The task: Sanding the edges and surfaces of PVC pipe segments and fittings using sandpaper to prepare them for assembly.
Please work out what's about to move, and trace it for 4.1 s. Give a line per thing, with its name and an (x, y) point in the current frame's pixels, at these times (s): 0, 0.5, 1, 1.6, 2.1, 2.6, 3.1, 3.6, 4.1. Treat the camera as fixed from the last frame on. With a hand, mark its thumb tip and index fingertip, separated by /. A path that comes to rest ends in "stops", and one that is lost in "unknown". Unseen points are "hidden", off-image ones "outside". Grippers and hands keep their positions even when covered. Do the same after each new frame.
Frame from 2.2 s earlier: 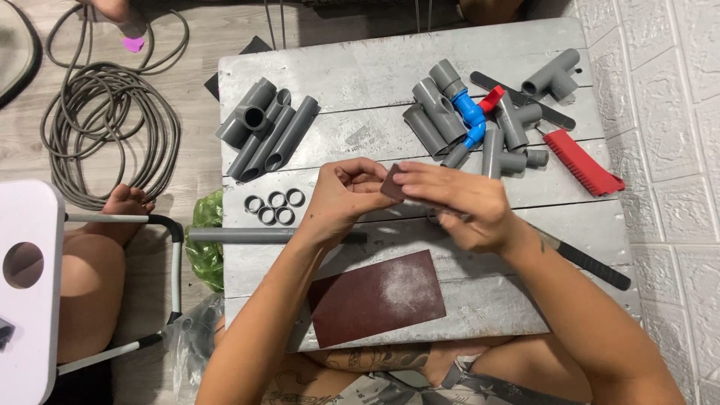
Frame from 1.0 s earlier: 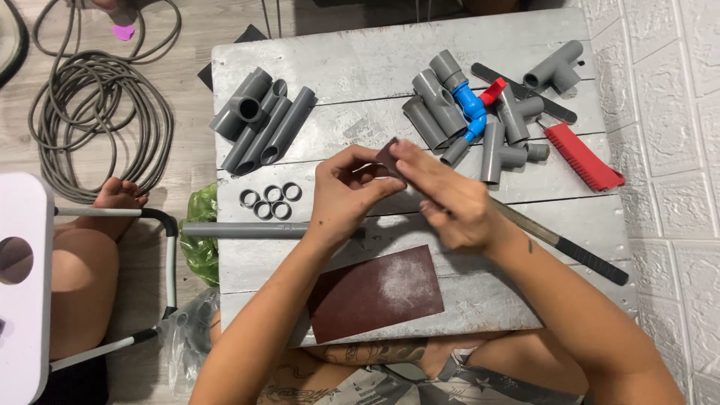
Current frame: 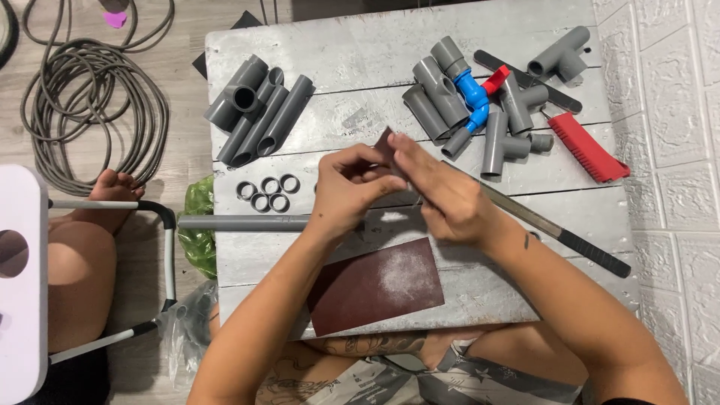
small folded brown sandpaper piece: (386, 147) (383, 155) (377, 156) (404, 131) (392, 140) (387, 134) (388, 128) (401, 148) (391, 159)
short gray PVC ring: hidden hidden hidden (397, 163) (390, 153) (398, 160) (405, 170) (397, 175) (400, 179)
left hand: (406, 186)/(390, 167) (405, 177)/(385, 157) (414, 193)/(397, 171) (398, 179)/(384, 152) (394, 165)/(379, 142) (402, 174)/(387, 149) (411, 183)/(397, 156) (405, 186)/(380, 170) (404, 182)/(381, 168)
right hand: (424, 192)/(394, 153) (428, 183)/(394, 156) (418, 182)/(388, 153) (438, 155)/(413, 115) (428, 170)/(398, 131) (413, 176)/(389, 129) (424, 165)/(394, 119) (434, 172)/(407, 132) (422, 184)/(392, 149)

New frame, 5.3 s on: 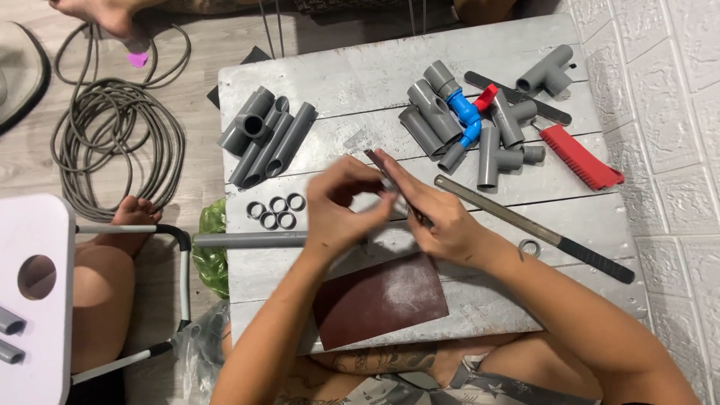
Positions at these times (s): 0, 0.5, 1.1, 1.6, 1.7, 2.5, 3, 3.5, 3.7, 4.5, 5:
small folded brown sandpaper piece: (380, 166) (378, 167) (407, 159) (460, 145) (462, 144) (474, 138) stops
short gray PVC ring: (389, 186) (403, 200) (387, 183) (382, 177) (387, 179) (417, 265) (413, 286) (411, 289) (414, 294) outside outside
large worn maroon sandpaper sheet: (381, 300) (381, 300) (381, 300) (381, 300) (381, 300) (381, 300) (371, 296) (376, 302) (375, 297) (372, 316) (372, 316)
left hand: (396, 191)/(384, 175) (406, 208)/(393, 187) (388, 198)/(379, 171) (382, 185)/(384, 162) (387, 188)/(389, 163) (268, 271)/(288, 234) (380, 314)/(370, 282) (381, 316)/(372, 281) (381, 310)/(371, 275) outside/(392, 400) outside
right hand: (405, 201)/(383, 160) (410, 204)/(384, 153) (429, 181)/(398, 168) (466, 135)/(462, 121) (432, 171)/(418, 151) (426, 277)/(423, 267) (404, 296)/(409, 274) (414, 295)/(404, 288) (413, 298)/(406, 287) outside/(421, 392) outside/(417, 394)

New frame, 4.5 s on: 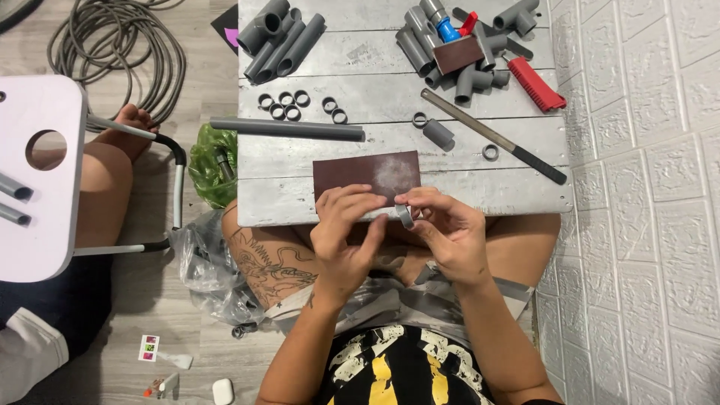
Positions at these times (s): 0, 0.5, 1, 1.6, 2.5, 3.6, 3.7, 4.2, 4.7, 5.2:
short gray PVC ring: (404, 215) (402, 214) (398, 213) (408, 194) (401, 184) (398, 179) (392, 168) (391, 168) (392, 169) (392, 174)
left hand: (389, 212)/(385, 198) (391, 204)/(398, 213) (369, 187)/(370, 188) (365, 185)/(369, 163) (367, 188)/(366, 160) stops
right hand: (404, 224)/(404, 204) (401, 229)/(401, 210) (400, 222)/(398, 204) (394, 188)/(394, 177) (394, 190)/(387, 181) (396, 181)/(386, 175) (391, 168)/(380, 164) (390, 168)/(379, 163) (389, 170)/(380, 166) (388, 176)/(382, 169)

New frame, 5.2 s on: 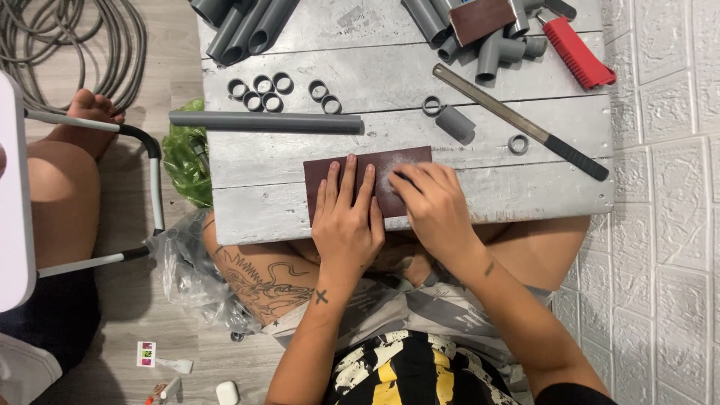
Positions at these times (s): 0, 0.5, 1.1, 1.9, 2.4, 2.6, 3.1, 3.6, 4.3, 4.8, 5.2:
short gray PVC ring: (401, 179) (409, 190) (393, 173) (399, 176) (398, 166) (419, 186) (417, 185) (411, 179) (416, 205) (420, 194) (412, 176)
right hand: (396, 182)/(388, 174) (402, 193)/(394, 185) (388, 178)/(383, 171) (394, 178)/(385, 170) (394, 167)/(385, 163) (414, 191)/(409, 184) (414, 190)/(409, 183) (412, 182)/(399, 176) (409, 209)/(403, 202) (410, 199)/(425, 156) (404, 180)/(412, 137)

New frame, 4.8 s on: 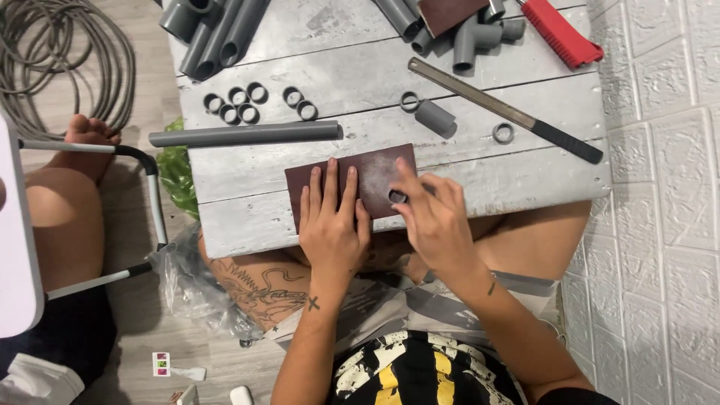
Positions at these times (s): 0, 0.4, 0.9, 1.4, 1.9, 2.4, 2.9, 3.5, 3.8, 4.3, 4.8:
short gray PVC ring: (398, 196) (390, 178) (391, 183) (390, 193) (386, 193) (374, 192) (375, 191) (389, 172) (376, 179) (382, 173) (394, 173)
right hand: (390, 201)/(398, 158) (383, 182)/(385, 139) (384, 190)/(382, 149) (387, 196)/(383, 164) (382, 199)/(377, 171) (369, 198)/(364, 171) (367, 192)/(365, 181) (398, 176)/(376, 170) (385, 182)/(365, 180) (390, 175)/(368, 172) (394, 177)/(378, 173)

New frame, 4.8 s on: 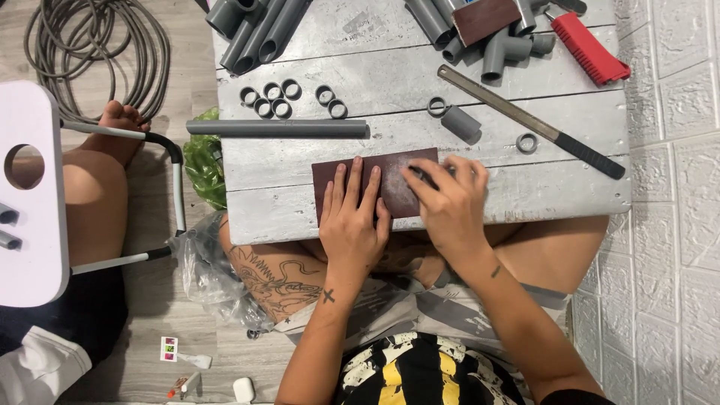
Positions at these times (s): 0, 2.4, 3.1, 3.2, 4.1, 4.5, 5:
short gray PVC ring: (417, 175) (462, 155) (434, 168) (436, 174) (392, 175) stops
left hand: (377, 199)/(377, 166) (408, 320)/(371, 324) (391, 146)/(389, 149) (333, 141)/(328, 147) (275, 320)/(280, 313) (182, 256)/(195, 234) (422, 172)/(419, 111)
right hand: (417, 180)/(401, 175) (475, 175)/(477, 153) (448, 179)/(445, 166) (449, 187)/(448, 168) (397, 211)/(395, 205) (420, 216)/(418, 216) unknown

